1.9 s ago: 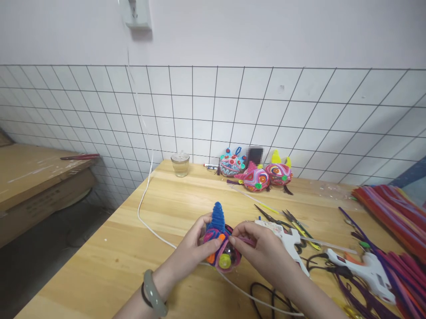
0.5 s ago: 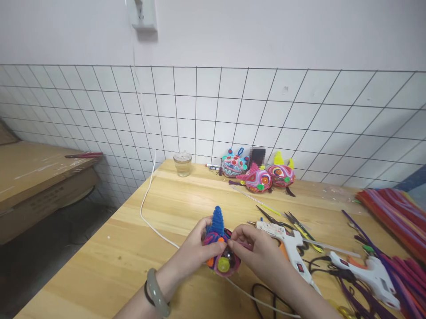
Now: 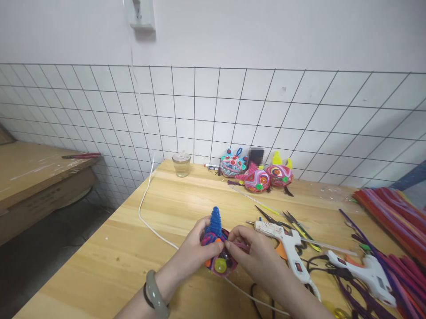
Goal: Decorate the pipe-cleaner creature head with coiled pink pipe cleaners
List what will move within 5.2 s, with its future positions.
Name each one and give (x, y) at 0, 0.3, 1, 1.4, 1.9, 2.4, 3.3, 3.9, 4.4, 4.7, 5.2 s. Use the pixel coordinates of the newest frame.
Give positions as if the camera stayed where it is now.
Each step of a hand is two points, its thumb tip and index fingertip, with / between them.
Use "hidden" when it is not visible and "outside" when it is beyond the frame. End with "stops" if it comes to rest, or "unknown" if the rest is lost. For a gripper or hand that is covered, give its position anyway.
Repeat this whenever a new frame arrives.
multicolored pipe-cleaner creature head with blue horns: (219, 252) (219, 251) (216, 249) (215, 245) (211, 241) (210, 238) (210, 237) (208, 234) (208, 233) (210, 231) (211, 228)
pink pipe cleaner: (229, 243) (228, 243) (223, 239) (222, 236) (220, 235) (219, 237) (219, 236) (220, 237) (220, 233) (223, 232) (227, 228)
left hand: (227, 244)/(223, 228) (227, 243)/(222, 229) (224, 239)/(221, 228) (220, 235)/(218, 226) (213, 228)/(213, 224) (208, 225)/(209, 223) (206, 222)/(208, 225) (202, 220)/(209, 224) (202, 215)/(213, 221) (200, 210)/(215, 219) (208, 220)/(213, 216)
right hand: (228, 245)/(228, 250) (227, 245)/(227, 251) (227, 241)/(219, 247) (226, 242)/(216, 244) (225, 244)/(213, 242) (226, 246)/(212, 242) (229, 245)/(215, 239) (229, 245)/(215, 238) (229, 244)/(217, 233) (230, 241)/(219, 232) (230, 237)/(221, 228)

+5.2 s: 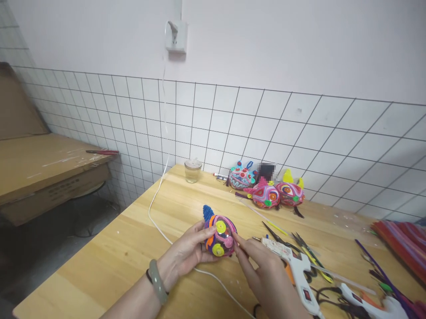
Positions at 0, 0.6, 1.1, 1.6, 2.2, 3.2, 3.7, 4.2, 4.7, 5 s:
pink pipe cleaner: (235, 238) (234, 236) (234, 237) (235, 249) (235, 253) (235, 254) (236, 255) (236, 253) (236, 249) (236, 249)
left hand: (217, 227)/(221, 224) (218, 226)/(213, 218) (217, 223)/(212, 215) (218, 224)/(212, 214) (216, 225)/(212, 214) (218, 226)/(212, 213) (219, 226)/(213, 213) (220, 227)/(215, 214) (220, 227)/(215, 216) (219, 228)/(218, 219)
right hand: (238, 248)/(228, 237) (237, 249)/(227, 244) (236, 250)/(226, 244) (236, 251)/(226, 244) (236, 252)/(225, 241) (236, 253)/(223, 246) (235, 252)/(223, 248) (236, 251)/(224, 252) (238, 252)/(226, 257) (239, 252)/(228, 260)

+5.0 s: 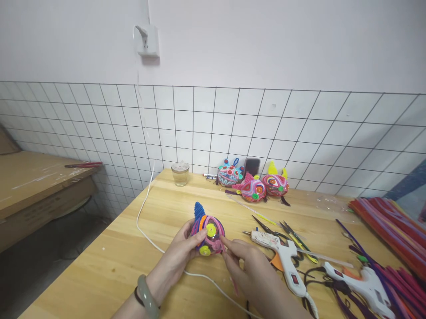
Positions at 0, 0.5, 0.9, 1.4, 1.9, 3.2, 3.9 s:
pink pipe cleaner: (224, 247) (222, 248) (222, 249) (222, 247) (217, 234) stops
right hand: (226, 250)/(217, 260) (225, 253)/(216, 261) (225, 253)/(217, 263) (225, 253)/(214, 258) (227, 254)/(213, 249) stops

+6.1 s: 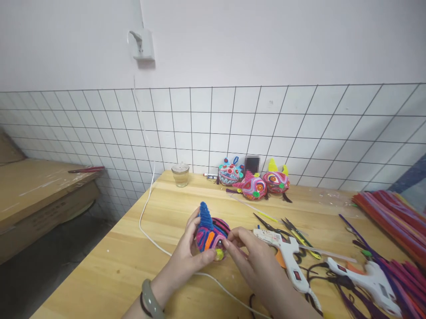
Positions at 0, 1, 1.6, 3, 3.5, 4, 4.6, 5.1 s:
pink pipe cleaner: (220, 239) (218, 245) (216, 248) (215, 242) (215, 241) (213, 241) (215, 237) (214, 236)
right hand: (226, 241)/(227, 250) (222, 246)/(225, 256) (222, 249)/(224, 260) (221, 250)/(215, 255) (222, 253)/(207, 248) (226, 255)/(208, 248) (227, 245)/(210, 242) (230, 247)/(212, 242)

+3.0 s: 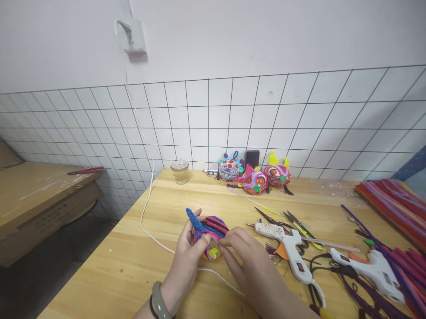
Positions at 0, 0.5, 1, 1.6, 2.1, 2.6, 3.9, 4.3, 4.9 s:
pink pipe cleaner: (216, 238) (216, 238) (215, 237) (216, 233) (215, 232) (216, 232) (226, 233) (231, 250) (226, 256)
left hand: (210, 231)/(204, 215) (208, 229)/(202, 212) (210, 229)/(200, 210) (204, 224)/(207, 220) (205, 225)/(207, 225) (205, 227)/(207, 228) (208, 225)/(208, 217) (210, 225)/(208, 219) (206, 222)/(211, 219)
right hand: (222, 246)/(217, 252) (224, 249)/(209, 245) (228, 251)/(209, 245) (229, 241)/(212, 239) (232, 243)/(214, 238) (228, 246)/(215, 241) (228, 240)/(219, 236) (230, 239)/(217, 234) (229, 242)/(216, 234)

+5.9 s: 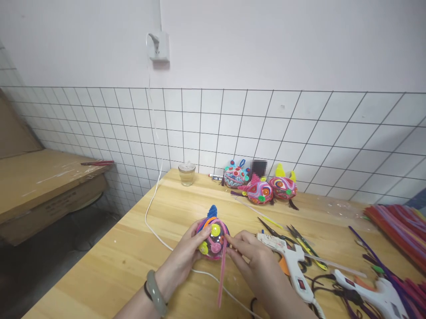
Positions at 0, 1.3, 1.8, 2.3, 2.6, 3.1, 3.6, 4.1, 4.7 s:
pink pipe cleaner: (223, 261) (221, 258) (223, 259) (220, 258) (218, 261) (214, 265) (216, 261) (228, 263) (220, 245)
left hand: (211, 226)/(216, 222) (208, 223)/(216, 217) (215, 231)/(211, 215) (221, 244)/(212, 217) (224, 249)/(216, 220) (227, 252)/(221, 224) (227, 249)/(222, 226) (215, 238)/(215, 221) (212, 229)/(208, 225)
right hand: (230, 247)/(221, 249) (231, 246)/(224, 248) (233, 245)/(222, 243) (232, 245)/(222, 240) (231, 247)/(223, 244) (231, 247)/(224, 244) (231, 248)/(223, 244) (234, 247)/(226, 251) (225, 250)/(219, 255)

